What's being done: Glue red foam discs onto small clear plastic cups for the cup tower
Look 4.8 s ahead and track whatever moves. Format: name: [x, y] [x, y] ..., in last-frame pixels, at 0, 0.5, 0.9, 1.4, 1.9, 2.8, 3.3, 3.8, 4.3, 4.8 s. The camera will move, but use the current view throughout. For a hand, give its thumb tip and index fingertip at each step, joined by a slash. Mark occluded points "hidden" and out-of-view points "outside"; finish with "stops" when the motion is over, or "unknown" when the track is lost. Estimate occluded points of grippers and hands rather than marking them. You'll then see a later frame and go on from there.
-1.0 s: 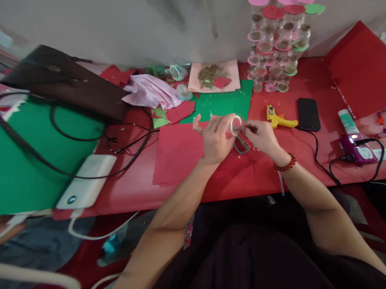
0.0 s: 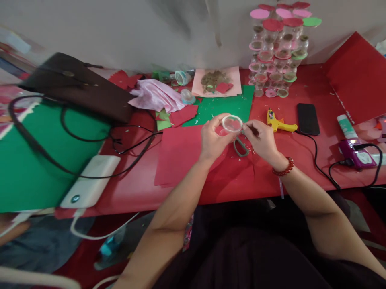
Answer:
small clear plastic cup: [231, 124] [233, 127] [235, 128] [235, 127] [229, 125] [234, 128] [247, 114] [246, 119] stops
left hand: [241, 129]/[232, 116] [241, 135]/[234, 121] [244, 135]/[237, 123] [244, 136]/[237, 121] [243, 133]/[227, 116] [242, 130]/[232, 119] [246, 121]/[245, 126] [242, 125]/[244, 130] [240, 127]/[240, 133] [241, 127]/[244, 131]
right hand: [244, 127]/[244, 134] [244, 128]/[242, 132] [247, 128]/[247, 132] [245, 124]/[248, 131] [253, 115]/[255, 129] [243, 131]/[245, 134] [248, 126]/[248, 130] [243, 133]/[245, 134] [242, 134]/[240, 134] [243, 135]/[241, 135]

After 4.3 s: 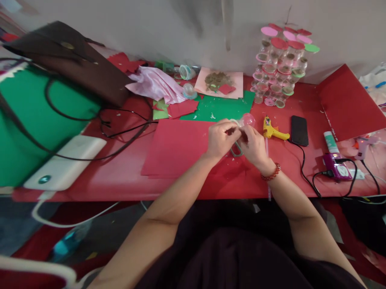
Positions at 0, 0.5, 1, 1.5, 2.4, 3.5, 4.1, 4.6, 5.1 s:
small clear plastic cup: [244, 123] [245, 124] [246, 124] [244, 122] [242, 122] [240, 129] [240, 137] stops
left hand: [238, 128]/[238, 135] [239, 129]/[241, 133] [236, 129]/[236, 137] [238, 128]/[241, 131] [236, 130]/[238, 132] [217, 108]/[213, 123] [243, 129]/[243, 128] [239, 128]/[238, 136] [240, 127]/[242, 127]
right hand: [238, 136]/[237, 135] [239, 137]/[237, 137] [240, 138]/[237, 139] [241, 133]/[240, 137] [241, 135]/[240, 138] [247, 132]/[249, 136] [244, 135]/[246, 139] [243, 132]/[240, 136] [244, 132]/[241, 135]

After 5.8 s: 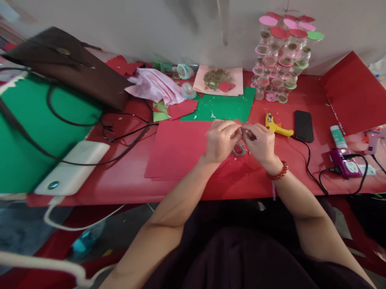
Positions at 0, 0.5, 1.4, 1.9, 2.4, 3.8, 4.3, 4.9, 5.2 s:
left hand: [239, 127]/[241, 129] [234, 123]/[238, 126] [233, 122]/[238, 124] [223, 118]/[229, 114] [240, 127]/[240, 132] [240, 125]/[240, 130] [238, 124]/[240, 127] [213, 107]/[216, 119] [220, 123]/[227, 127]

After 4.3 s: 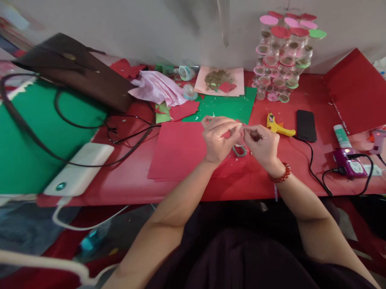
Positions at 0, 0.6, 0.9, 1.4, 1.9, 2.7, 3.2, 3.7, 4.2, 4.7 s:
small clear plastic cup: [242, 133] [243, 133] [243, 133] [249, 129] [248, 131] [243, 134] [248, 129] [256, 126] [253, 126] [251, 128]
left hand: [240, 125]/[242, 127] [215, 108]/[217, 120] [221, 124]/[228, 128] [246, 126]/[244, 128] [240, 127]/[243, 130] [238, 125]/[241, 129] [240, 123]/[243, 125] [242, 127]/[240, 132] [244, 127]/[240, 135] [237, 127]/[239, 135]

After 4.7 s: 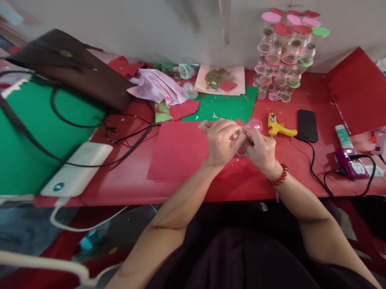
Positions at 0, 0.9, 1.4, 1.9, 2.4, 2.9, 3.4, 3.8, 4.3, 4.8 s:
small clear plastic cup: [252, 128] [249, 129] [255, 126] [254, 126] [253, 127] [244, 131] [242, 130] [238, 130] [241, 125] [249, 118]
left hand: [239, 127]/[240, 135] [235, 120]/[242, 123] [245, 127]/[247, 128] [243, 127]/[246, 128] [241, 126]/[241, 130] [219, 115]/[223, 120] [243, 122]/[241, 125] [239, 121]/[241, 123] [224, 112]/[230, 113] [242, 122]/[235, 131]
right hand: [246, 135]/[241, 130] [250, 130]/[247, 128] [246, 132]/[243, 130] [247, 133]/[243, 129] [248, 134]/[242, 131] [249, 129]/[247, 130] [248, 127]/[245, 126] [240, 134]/[236, 124] [246, 131]/[243, 117] [245, 132]/[241, 119]

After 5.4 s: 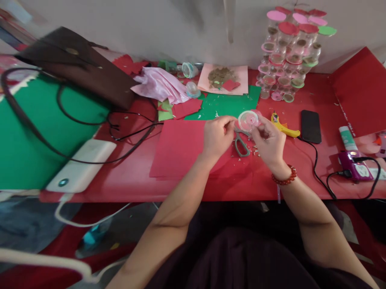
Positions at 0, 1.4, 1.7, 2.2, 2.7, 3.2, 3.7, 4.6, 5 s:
left hand: [231, 123]/[239, 124] [245, 128]/[245, 129] [247, 135]/[245, 136] [246, 132]/[245, 136] [246, 135]/[248, 135] [246, 136]/[243, 138] [243, 129]/[243, 127] [235, 119]/[231, 125] [222, 113]/[223, 117]
right hand: [253, 128]/[251, 115] [258, 125]/[255, 116] [257, 127]/[254, 121] [257, 128]/[254, 121] [255, 128]/[252, 121] [252, 127]/[249, 124] [254, 128]/[251, 120] [253, 128]/[252, 120] [256, 126]/[255, 119]

